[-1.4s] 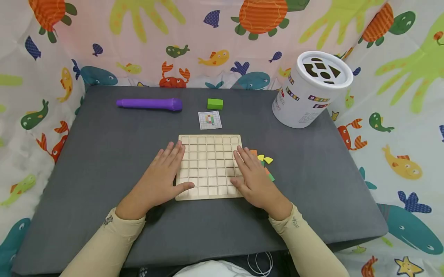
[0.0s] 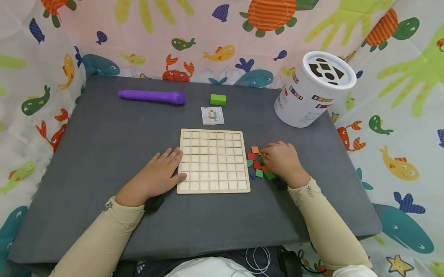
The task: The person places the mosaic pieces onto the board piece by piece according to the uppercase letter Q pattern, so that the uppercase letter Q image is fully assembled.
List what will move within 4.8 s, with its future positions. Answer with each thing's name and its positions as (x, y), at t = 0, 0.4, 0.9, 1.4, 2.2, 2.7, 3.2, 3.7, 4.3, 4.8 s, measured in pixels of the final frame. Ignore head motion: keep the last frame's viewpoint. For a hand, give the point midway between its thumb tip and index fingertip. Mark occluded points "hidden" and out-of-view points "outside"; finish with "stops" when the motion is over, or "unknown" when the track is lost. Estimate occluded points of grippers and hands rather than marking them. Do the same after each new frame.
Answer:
yellow quarter-circle tile: (262, 154) (262, 152) (231, 143) (205, 144) stops
right hand: (262, 155) (264, 153) (234, 144) (207, 145) (218, 140) (261, 147) (254, 157) (250, 156) stops

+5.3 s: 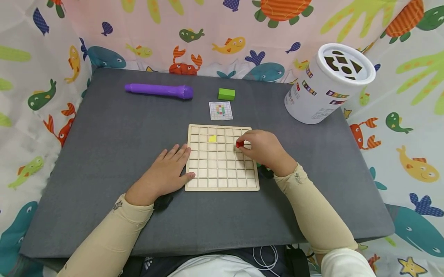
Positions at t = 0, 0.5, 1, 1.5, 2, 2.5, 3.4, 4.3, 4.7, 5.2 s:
red square tile: (239, 144) (223, 141) stops
yellow quarter-circle tile: (279, 155) (279, 155) (279, 155) (280, 154) (280, 154) (280, 153) (275, 150) (230, 139) stops
right hand: (240, 147) (225, 144) (219, 143) (244, 141) (275, 148) (280, 154) (277, 154) (232, 141) (232, 133) (264, 137)

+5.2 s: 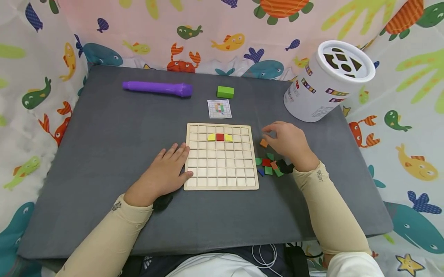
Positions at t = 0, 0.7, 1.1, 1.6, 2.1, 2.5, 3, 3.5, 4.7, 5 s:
orange square tile: (264, 142) (246, 145) (220, 146) (212, 145) stops
right hand: (264, 135) (247, 148) (223, 148) (212, 146) (220, 135) (258, 135) (274, 165) (275, 163) (278, 155) (261, 150)

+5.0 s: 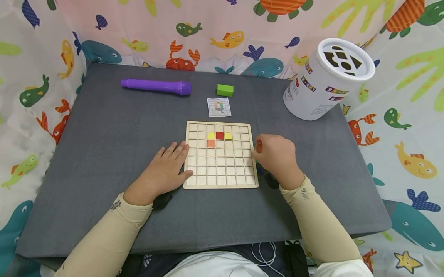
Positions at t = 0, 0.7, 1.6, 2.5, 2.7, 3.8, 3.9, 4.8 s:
green square tile: (271, 167) (271, 167) (271, 167) (271, 167) (271, 167) (240, 157) (235, 156) (234, 149)
right hand: (261, 148) (221, 149) (213, 143) (275, 165) (275, 167) (245, 158) (241, 157) (236, 159)

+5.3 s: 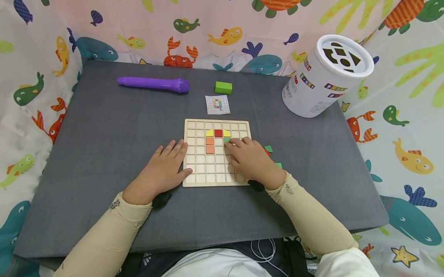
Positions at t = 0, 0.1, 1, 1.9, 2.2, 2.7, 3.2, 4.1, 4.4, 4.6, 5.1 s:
green square tile: (279, 165) (278, 166) (274, 167) (226, 149) stops
red square tile: (267, 152) (267, 152) (267, 152) (267, 152) (267, 152) (267, 152) (265, 156) (244, 154) (226, 157) (221, 158) (219, 158)
right hand: (231, 149) (238, 147) (275, 168) (229, 153) (239, 145) (267, 156) (265, 158) (246, 156) (229, 158) (223, 159) (222, 160)

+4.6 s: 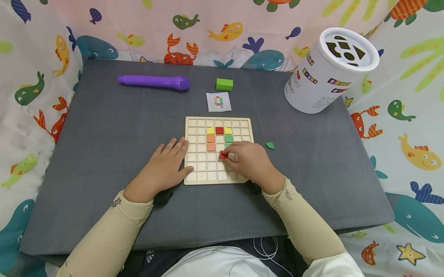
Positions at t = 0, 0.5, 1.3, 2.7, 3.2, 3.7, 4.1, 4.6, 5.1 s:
green quarter-circle tile: (270, 145) (270, 145) (270, 145) (266, 150) (271, 151) (237, 158) (230, 155) stops
right hand: (225, 157) (224, 158) (230, 155) (266, 151) (268, 151) (240, 159) (232, 159) (255, 150) (259, 160)

